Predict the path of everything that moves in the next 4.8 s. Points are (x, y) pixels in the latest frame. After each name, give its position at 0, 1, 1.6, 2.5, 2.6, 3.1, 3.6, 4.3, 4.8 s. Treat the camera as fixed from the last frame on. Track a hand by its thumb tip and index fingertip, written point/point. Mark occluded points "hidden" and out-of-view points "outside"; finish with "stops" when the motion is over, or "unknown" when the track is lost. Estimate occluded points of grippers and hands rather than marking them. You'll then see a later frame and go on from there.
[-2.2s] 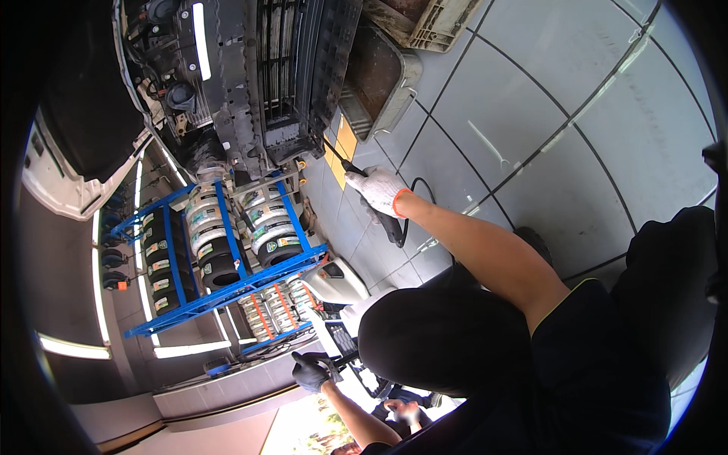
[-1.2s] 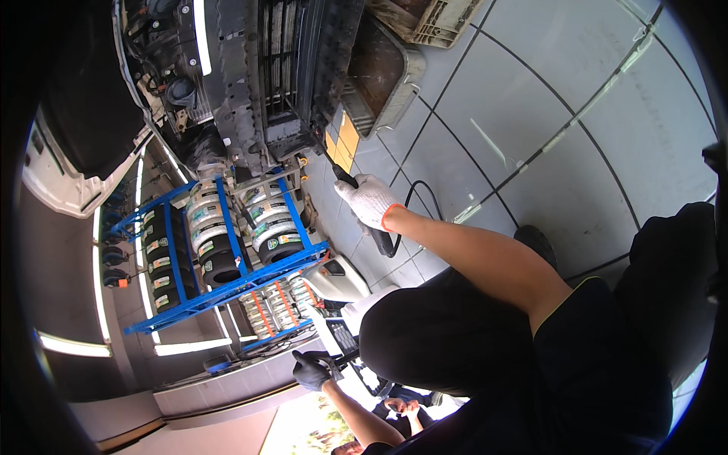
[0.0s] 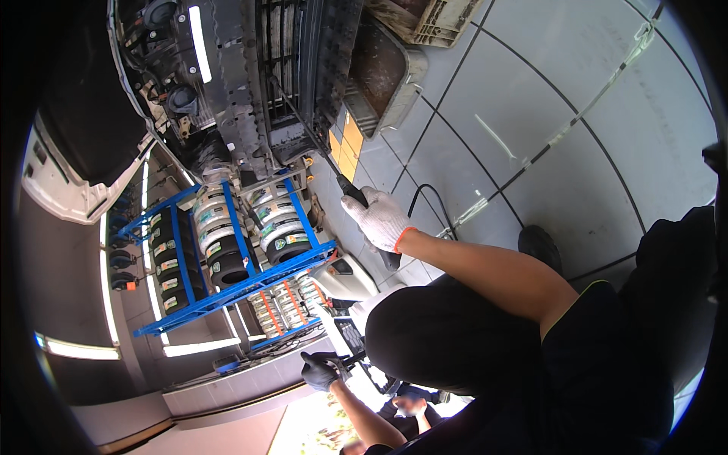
black spray wand: (348, 188) (328, 184) (326, 184) (332, 207) (331, 206) (331, 210) (345, 202) (366, 178) (375, 193)
black pump sprayer tank: hidden hidden hidden hidden hidden hidden hidden (292, 368) (197, 340)
left hand: (299, 351)/(327, 354) (290, 364)/(316, 368) (296, 357)/(322, 362) stops
right hand: (343, 201)/(359, 216) (321, 195)/(333, 202) (318, 195)/(329, 203) (325, 216)/(341, 223) (324, 215)/(340, 221) (322, 218)/(340, 225) (344, 215)/(361, 211) (364, 192)/(381, 188) (371, 205)/(378, 215)

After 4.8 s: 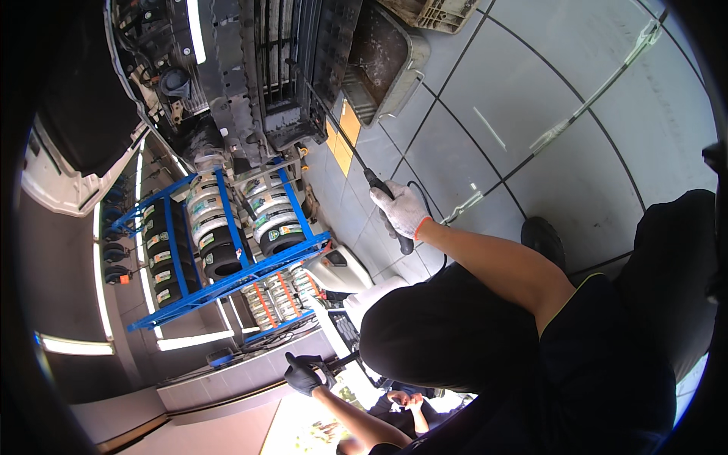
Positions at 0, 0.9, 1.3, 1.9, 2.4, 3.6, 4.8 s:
black spray wand: (373, 180) (367, 137) (365, 141) (379, 116) (373, 125) (395, 151) (383, 47)
black pump sprayer tank: (188, 334) (169, 279) (136, 327) (136, 327) hidden (389, 338) (408, 326)
left hand: (284, 351)/(314, 359) (282, 350)/(311, 358) (281, 354)/(312, 361) (281, 354)/(312, 361) (282, 353)/(313, 359) (291, 350)/(317, 355) (313, 346)/(311, 347)
right hand: (370, 192)/(376, 203) (370, 122)/(363, 148) (375, 125)/(362, 151) (381, 102)/(383, 133) (369, 119)/(381, 145) (394, 162)/(411, 170) (380, 56)/(417, 66)

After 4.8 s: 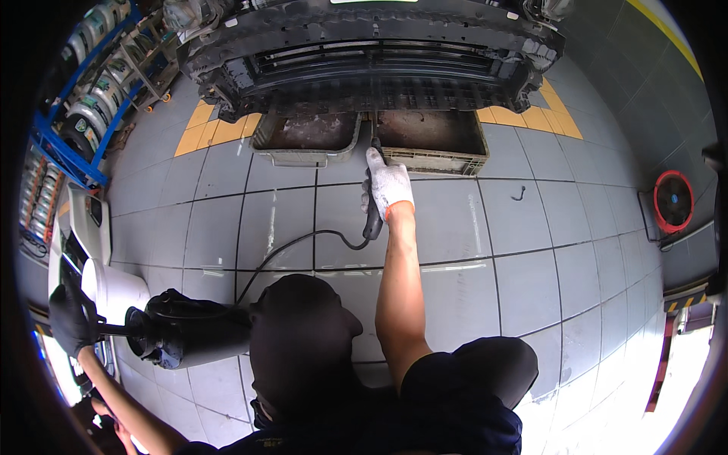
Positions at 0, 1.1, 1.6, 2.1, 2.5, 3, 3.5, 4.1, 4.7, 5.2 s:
black spray wand: (375, 148) (421, 158) (437, 164) (455, 158) (451, 160) (440, 166) (432, 166) (430, 174) (433, 174) (426, 175)
black pump sprayer tank: (188, 333) (190, 334) (178, 318) (178, 318) (178, 318) (178, 318) (180, 343) (185, 335) (172, 349) (193, 329)
left hand: (73, 283)/(66, 282) (86, 291)/(77, 279) (328, 155)/(334, 168) (346, 148)/(350, 147) (347, 157)/(354, 164) (184, 227)/(191, 230) (71, 282)/(64, 279) (65, 292)/(57, 279) unknown
right hand: (371, 150)/(370, 172) (423, 156)/(411, 177) (442, 163)/(426, 182) (459, 152)/(446, 173) (456, 159)/(442, 179) (445, 163)/(427, 183) (440, 162)/(420, 180) (438, 166)/(419, 181) (445, 162)/(420, 172) (438, 167)/(416, 178)

